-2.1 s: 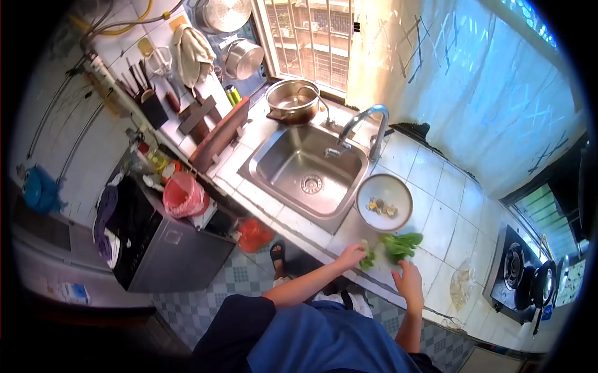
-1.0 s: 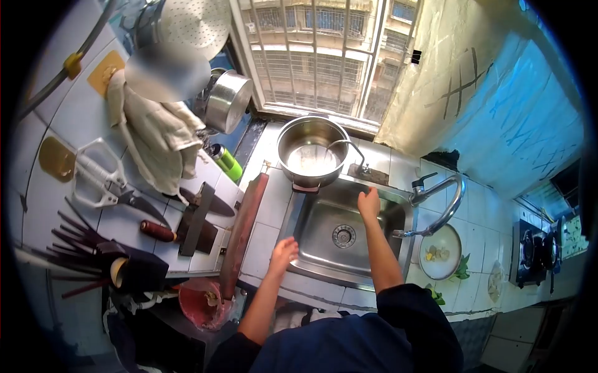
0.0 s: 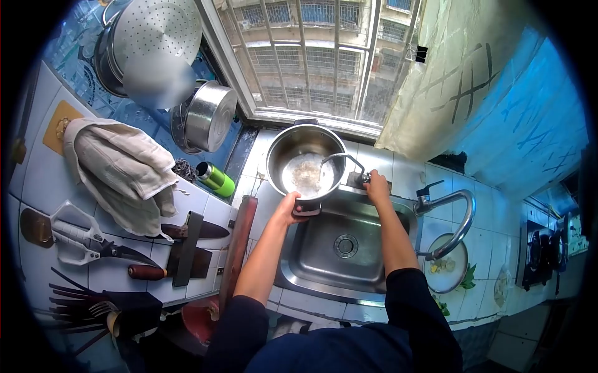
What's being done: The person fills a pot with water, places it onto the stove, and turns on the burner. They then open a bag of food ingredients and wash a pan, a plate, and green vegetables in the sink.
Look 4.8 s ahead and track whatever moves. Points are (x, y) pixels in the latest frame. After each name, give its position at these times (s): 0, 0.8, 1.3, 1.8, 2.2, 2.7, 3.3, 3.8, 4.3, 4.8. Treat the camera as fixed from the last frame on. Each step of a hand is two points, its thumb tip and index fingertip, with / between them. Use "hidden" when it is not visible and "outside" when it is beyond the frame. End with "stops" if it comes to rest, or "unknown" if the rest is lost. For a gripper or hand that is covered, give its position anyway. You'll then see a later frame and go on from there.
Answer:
large steel pot with black handles: (306, 165) (315, 262) (385, 333) (478, 349) (511, 335) (544, 276) (545, 247) stops
left hand: (298, 197)/(306, 199) (289, 293)/(292, 293) (347, 351)/(346, 353) (470, 348)/(458, 355) (512, 325)/(500, 328) (545, 273)/(537, 278) (549, 243)/(541, 249) (553, 238)/(544, 238) (483, 329)/(483, 329) outside
right hand: (366, 184)/(373, 176) (351, 246)/(360, 240) (426, 333)/(431, 333) (491, 361)/(493, 363) (516, 349)/(518, 351) (552, 288)/(553, 290) (555, 255)/(556, 257) (554, 264)/(550, 267) (527, 291)/(526, 292) (524, 289)/(524, 287)

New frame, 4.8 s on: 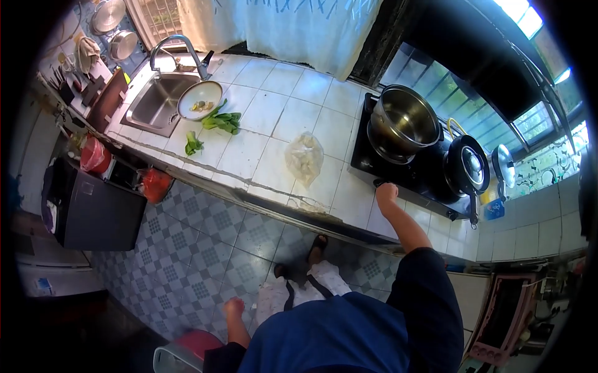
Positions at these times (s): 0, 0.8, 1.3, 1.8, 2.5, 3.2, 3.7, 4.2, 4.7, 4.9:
left hand: (233, 296)/(235, 295) (241, 296)/(242, 297) (243, 296)/(243, 296) (241, 300)/(242, 300) (240, 302)/(242, 301) (256, 313)/(262, 319) (253, 311)/(257, 313) (209, 281)/(212, 282) (160, 257)/(164, 260) (142, 252)/(148, 257)
right hand: (383, 194)/(386, 192) (385, 189)/(390, 188) (385, 189)/(391, 189) (385, 189)/(391, 187) (372, 220)/(376, 220) (312, 269)/(320, 269) (296, 253)/(303, 253) (262, 225)/(267, 234) (166, 174)/(173, 176) (157, 170)/(163, 175)

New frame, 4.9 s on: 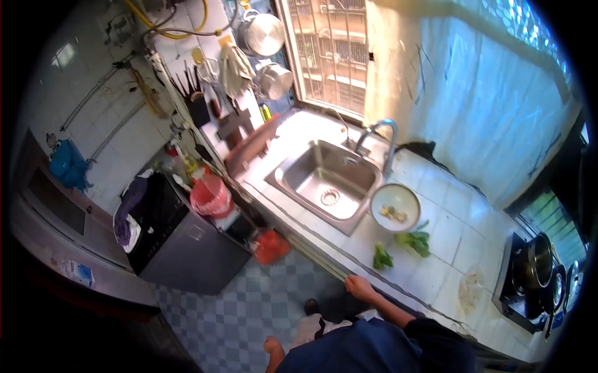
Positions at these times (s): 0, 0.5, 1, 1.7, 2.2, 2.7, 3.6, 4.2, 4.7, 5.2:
small steel pot: (275, 81) (275, 81) (275, 81) (277, 78) (280, 82) (280, 82) (289, 85) (280, 79) stops
left hand: (267, 335)/(270, 340) (230, 252)/(235, 258) (226, 209)/(227, 213) (244, 172)/(244, 176) (246, 179)/(246, 184) (247, 181)/(247, 187) (249, 186)/(249, 193) (251, 190)/(249, 196) (269, 229)/(270, 234) (316, 312)/(319, 314)
right hand: (346, 280)/(348, 285) (293, 187)/(293, 195) (258, 84)/(259, 88) (259, 83)/(260, 81) (260, 86)/(261, 81) (260, 84)/(262, 79) (262, 82)/(265, 83) (278, 100)/(279, 92) (328, 305)/(332, 304) (335, 355)/(340, 354)

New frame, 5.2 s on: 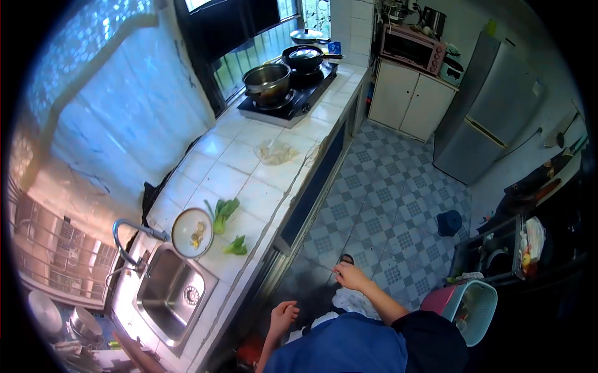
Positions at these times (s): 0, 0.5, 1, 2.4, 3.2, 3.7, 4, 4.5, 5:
clear bag of rice and corn: hidden hidden (430, 24) (425, 16) (400, 24) (400, 41) (397, 46) (389, 41) (384, 35)
left hand: (291, 305)/(294, 301) (366, 171)/(368, 172) (396, 131)/(396, 134) (397, 72)/(398, 73) (388, 33)/(387, 31) (386, 35)/(379, 35) (391, 59)/(376, 56) (380, 53)/(372, 54) (381, 51)/(371, 49)
right hand: (338, 276)/(336, 271) (426, 191)/(426, 186) (437, 155)/(438, 153) (425, 26)/(427, 21) (393, 43)/(392, 34) (391, 63)/(380, 64) (387, 60)/(383, 65) (383, 53)/(378, 59) (378, 48)/(373, 48)

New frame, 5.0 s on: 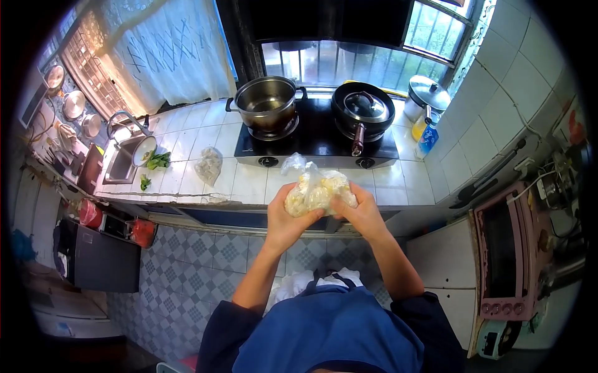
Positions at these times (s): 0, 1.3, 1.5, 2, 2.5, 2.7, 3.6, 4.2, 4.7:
clear bag of rice and corn: (320, 192) (303, 180) (303, 185) (309, 192) (301, 209) (313, 203) (324, 191) (323, 213) (291, 164)
left hand: (322, 210)/(308, 186) (302, 188)/(292, 179) (299, 186)/(289, 176) (286, 200)/(284, 180) (272, 188)/(277, 182) (281, 191)/(290, 182) (301, 192)/(283, 176) (313, 218)/(310, 217) (294, 176)/(297, 174)
right hand: (333, 199)/(332, 189) (314, 190)/(318, 172) (316, 182)/(315, 166) (335, 136)/(324, 138) (337, 163)/(325, 167) (345, 144)/(335, 147) (344, 148)/(331, 147) (326, 210)/(331, 209) (311, 164)/(311, 169)

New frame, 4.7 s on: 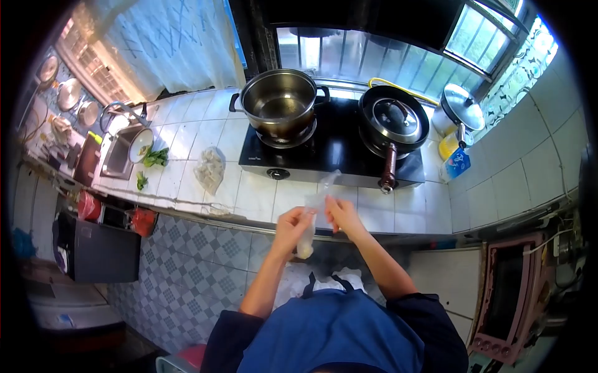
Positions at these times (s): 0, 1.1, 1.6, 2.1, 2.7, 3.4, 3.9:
clear bag of rice and corn: (311, 222) (295, 195) (300, 206) (299, 206) (252, 168) (222, 182) (229, 163)
left hand: (311, 217)/(314, 213) (281, 189)/(282, 191) (290, 208)/(289, 211) (286, 196)/(287, 200) (221, 145)/(223, 153) (174, 164)/(179, 183) (196, 135)/(201, 139)
right hand: (331, 199)/(331, 203) (305, 199)/(306, 203) (316, 190)/(318, 195) (317, 194)/(313, 202) (302, 168)/(280, 169) (281, 178)/(250, 184) (281, 170)/(263, 161)

